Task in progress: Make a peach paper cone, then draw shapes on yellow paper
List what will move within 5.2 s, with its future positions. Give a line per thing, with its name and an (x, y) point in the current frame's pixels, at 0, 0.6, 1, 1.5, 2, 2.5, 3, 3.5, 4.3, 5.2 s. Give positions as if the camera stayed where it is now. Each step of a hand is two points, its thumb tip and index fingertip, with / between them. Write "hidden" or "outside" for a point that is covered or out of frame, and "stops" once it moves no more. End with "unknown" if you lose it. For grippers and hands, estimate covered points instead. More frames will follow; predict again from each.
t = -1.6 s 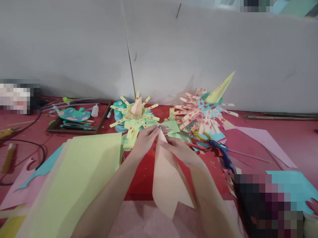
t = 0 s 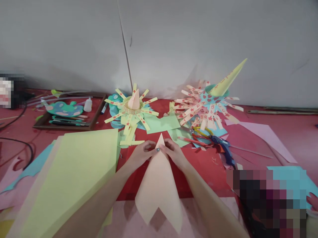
peach paper cone: (159, 184) (161, 185) (160, 185) (160, 185) (160, 183) (160, 180) (159, 178) (159, 176) (157, 175) (158, 172)
left hand: (158, 149)/(158, 147) (160, 151)/(158, 155) (158, 151)/(154, 156) (156, 148)/(154, 153) (156, 149)/(154, 152) (157, 151)/(154, 153) (156, 154)/(154, 155) (155, 157)/(153, 156) (154, 159)/(152, 160) (151, 159)/(150, 159)
right hand: (160, 145)/(159, 143) (162, 142)/(164, 148) (160, 146)/(166, 151) (161, 145)/(168, 152) (160, 148)/(164, 153) (162, 151)/(163, 154) (162, 156)/(159, 154) (162, 156)/(159, 152) (164, 158)/(162, 160) (164, 161)/(162, 158)

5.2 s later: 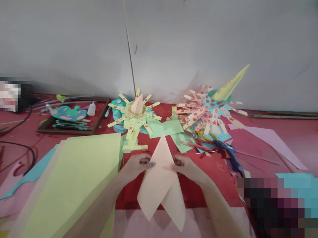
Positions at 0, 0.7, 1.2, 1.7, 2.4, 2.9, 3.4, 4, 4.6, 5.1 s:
peach paper cone: (162, 178) (163, 175) (164, 174) (164, 172) (163, 169) (164, 166) (163, 165) (163, 166) (164, 166) (164, 163)
left hand: (155, 164)/(154, 164) (155, 165)/(157, 161) (155, 166)/(157, 162) (152, 167)/(158, 160) (152, 165)/(157, 159) (149, 166)/(156, 158) (150, 166)/(156, 159) (152, 166)/(158, 160) (152, 166)/(156, 165) (153, 163)/(157, 160)
right hand: (168, 166)/(166, 163) (169, 165)/(166, 161) (169, 166)/(166, 162) (170, 164)/(166, 160) (174, 166)/(167, 156) (176, 166)/(168, 158) (176, 166)/(168, 158) (173, 166)/(165, 159) (173, 165)/(166, 159) (175, 164)/(169, 158)

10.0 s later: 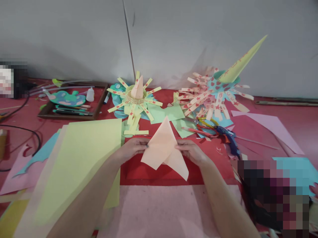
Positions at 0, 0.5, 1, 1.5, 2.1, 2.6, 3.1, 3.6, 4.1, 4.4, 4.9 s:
peach paper cone: (163, 147) (164, 148) (163, 147) (163, 145) (163, 145) (163, 145) (163, 146) (163, 146) (163, 148) (164, 153) (165, 157)

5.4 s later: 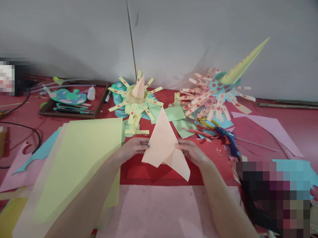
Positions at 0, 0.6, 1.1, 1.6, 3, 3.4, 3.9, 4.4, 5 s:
peach paper cone: (164, 146) (165, 150) (164, 146) (164, 146) (164, 146) (165, 153) (165, 157) (165, 154) (165, 151)
left hand: (151, 148)/(157, 143) (151, 148)/(155, 145) (150, 147)/(153, 141) (150, 146)/(154, 137) (150, 148)/(153, 144) (150, 147)/(153, 136) (150, 147)/(154, 136) (151, 147)/(155, 138) (151, 147)/(154, 135)

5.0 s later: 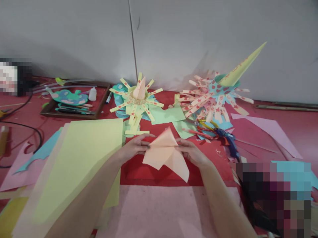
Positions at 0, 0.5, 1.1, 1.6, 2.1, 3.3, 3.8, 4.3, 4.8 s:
peach paper cone: (165, 151) (166, 157) (164, 147) (166, 156) (166, 157) (166, 158) (165, 160) (165, 161) (165, 158)
left hand: (151, 147)/(154, 136) (151, 148)/(153, 145) (150, 148)/(153, 144) (151, 148)/(153, 140) (150, 148)/(154, 139) (150, 139)/(156, 141) (153, 144)/(156, 145) (155, 147)/(157, 143) (153, 142)/(155, 143)
right hand: (176, 148)/(173, 145) (175, 148)/(172, 141) (176, 148)/(172, 140) (175, 148)/(175, 145) (175, 148)/(175, 145) (177, 145)/(174, 145) (179, 139)/(170, 141) (172, 147)/(170, 144) (173, 144)/(171, 141)

